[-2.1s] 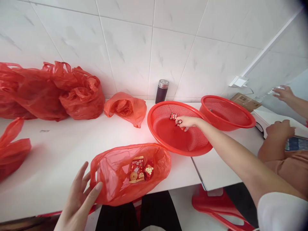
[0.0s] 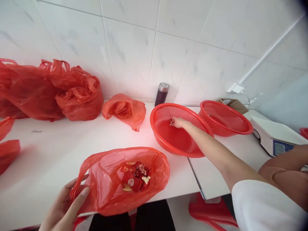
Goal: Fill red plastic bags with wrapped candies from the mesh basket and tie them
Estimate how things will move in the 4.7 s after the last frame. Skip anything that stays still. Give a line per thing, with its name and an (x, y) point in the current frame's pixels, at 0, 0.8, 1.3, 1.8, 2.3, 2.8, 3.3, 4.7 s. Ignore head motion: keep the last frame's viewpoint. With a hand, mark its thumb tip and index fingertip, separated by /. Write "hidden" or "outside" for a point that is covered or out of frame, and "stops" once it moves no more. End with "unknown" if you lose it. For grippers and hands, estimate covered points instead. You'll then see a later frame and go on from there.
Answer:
red plastic bag of candies: hidden (122, 183) (121, 182) (120, 185) (125, 185) (128, 196) (123, 202) (98, 207)
handful of wrapped candies: (136, 175) (136, 175) (136, 175) (136, 175) (138, 183) hidden hidden hidden
red wrapped candy: (172, 121) (138, 174) hidden hidden hidden hidden hidden hidden
right hand: (171, 124)/(171, 119) (139, 176)/(134, 165) (135, 186)/(136, 175) (150, 173)/(146, 175) (166, 177)/(163, 172) (179, 181)/(160, 176) (173, 185)/(179, 191) (171, 122)/(169, 112)

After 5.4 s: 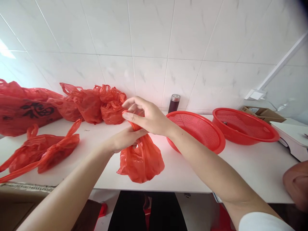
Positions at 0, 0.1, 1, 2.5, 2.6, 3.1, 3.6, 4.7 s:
red plastic bag of candies: (141, 159) (142, 160) (143, 167) (139, 149) (139, 148) (140, 147) (142, 148) (65, 161)
left hand: (151, 129)/(149, 135) (145, 124)/(145, 133) (138, 137)/(142, 133) (132, 142)/(130, 144) (130, 143)/(131, 142) (125, 145)/(127, 146) (122, 137)/(118, 131) (78, 148)/(69, 145)
right hand: (124, 115)/(125, 111) (134, 122)/(136, 115) (142, 139)/(138, 135) (151, 134)/(150, 135) (151, 134)/(150, 135) (160, 132)/(156, 133) (162, 130)/(158, 134) (149, 134)/(150, 136)

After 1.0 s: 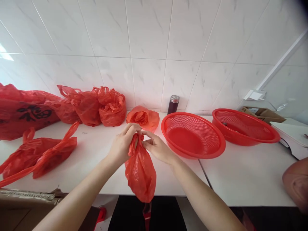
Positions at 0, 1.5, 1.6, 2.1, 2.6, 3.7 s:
red plastic bag of candies: (141, 172) (139, 152) (139, 151) (139, 149) (141, 151) (62, 165)
left hand: (136, 140)/(141, 136) (131, 145)/(130, 147) (129, 145)/(130, 145) (124, 147)/(126, 149) (121, 140)/(117, 134) (75, 152)/(67, 149)
right hand: (141, 142)/(137, 138) (151, 136)/(150, 137) (150, 136)/(150, 138) (159, 134)/(156, 135) (162, 132)/(157, 136) (148, 136)/(149, 139)

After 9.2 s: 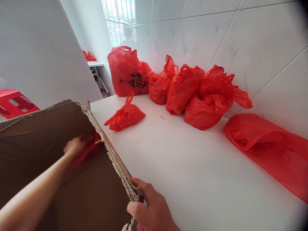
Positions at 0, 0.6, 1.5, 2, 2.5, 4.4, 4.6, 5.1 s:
tied red plastic bag: (88, 148) (84, 157) hidden hidden hidden hidden hidden hidden
tied red plastic bag: (126, 117) (124, 117) (80, 160) (95, 158) (91, 151) hidden hidden hidden
red plastic outer bag: (267, 146) (267, 146) (267, 146) (267, 146) (267, 146) (267, 146) (272, 142) (279, 156)
bunch of crumpled red bags: (253, 141) (253, 141) (253, 141) (253, 141) (253, 141) (253, 141) (257, 133) (267, 159)
left hand: (84, 131)/(79, 129) (123, 106)/(121, 109) (73, 147)/(81, 148) (98, 157)/(95, 154) (94, 152)/(92, 145) unknown
right hand: (124, 219)/(126, 199) outside/(129, 214) outside/(127, 216) outside/(128, 212) (127, 227)/(127, 210) (288, 159)/(282, 149) (261, 136)/(268, 129) (296, 165)/(289, 152)

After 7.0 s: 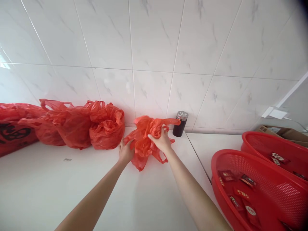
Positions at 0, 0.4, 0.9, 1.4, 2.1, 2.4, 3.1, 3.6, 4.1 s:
bunch of crumpled red bags: (150, 135) (145, 139) stops
thin red plastic bag: hidden hidden hidden hidden (158, 226) outside (150, 209) outside outside
left hand: (135, 147)/(133, 139) (138, 153)/(140, 146) (159, 164)/(158, 155) (154, 167)/(155, 160) (128, 214)/(131, 208) outside outside outside outside
right hand: (152, 134)/(160, 126) (163, 146)/(163, 143) (163, 148)/(165, 139) (156, 143)/(158, 135) (177, 204)/(170, 193) (196, 218)/(194, 208) (182, 213)/(177, 211) outside/(171, 224) outside

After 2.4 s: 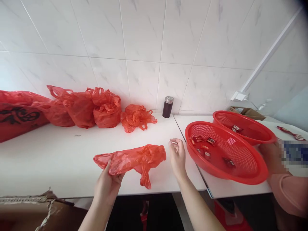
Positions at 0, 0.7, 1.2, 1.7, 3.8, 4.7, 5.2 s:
thin red plastic bag: (135, 160) (143, 147) (140, 166) (143, 171) hidden (155, 167) (155, 164)
handful of wrapped candies: (204, 151) (204, 151) (204, 151) (204, 151) (180, 136) (152, 163) (154, 160)
left hand: (114, 161)/(116, 157) (102, 172)/(103, 160) (141, 171)/(142, 165) (120, 175)/(133, 164) unknown
right hand: (167, 145)/(167, 144) (162, 152)/(160, 154) (157, 163)/(156, 157) (169, 179)/(159, 158) (179, 144)/(177, 129) (155, 168)/(153, 160) (186, 141)/(183, 134)

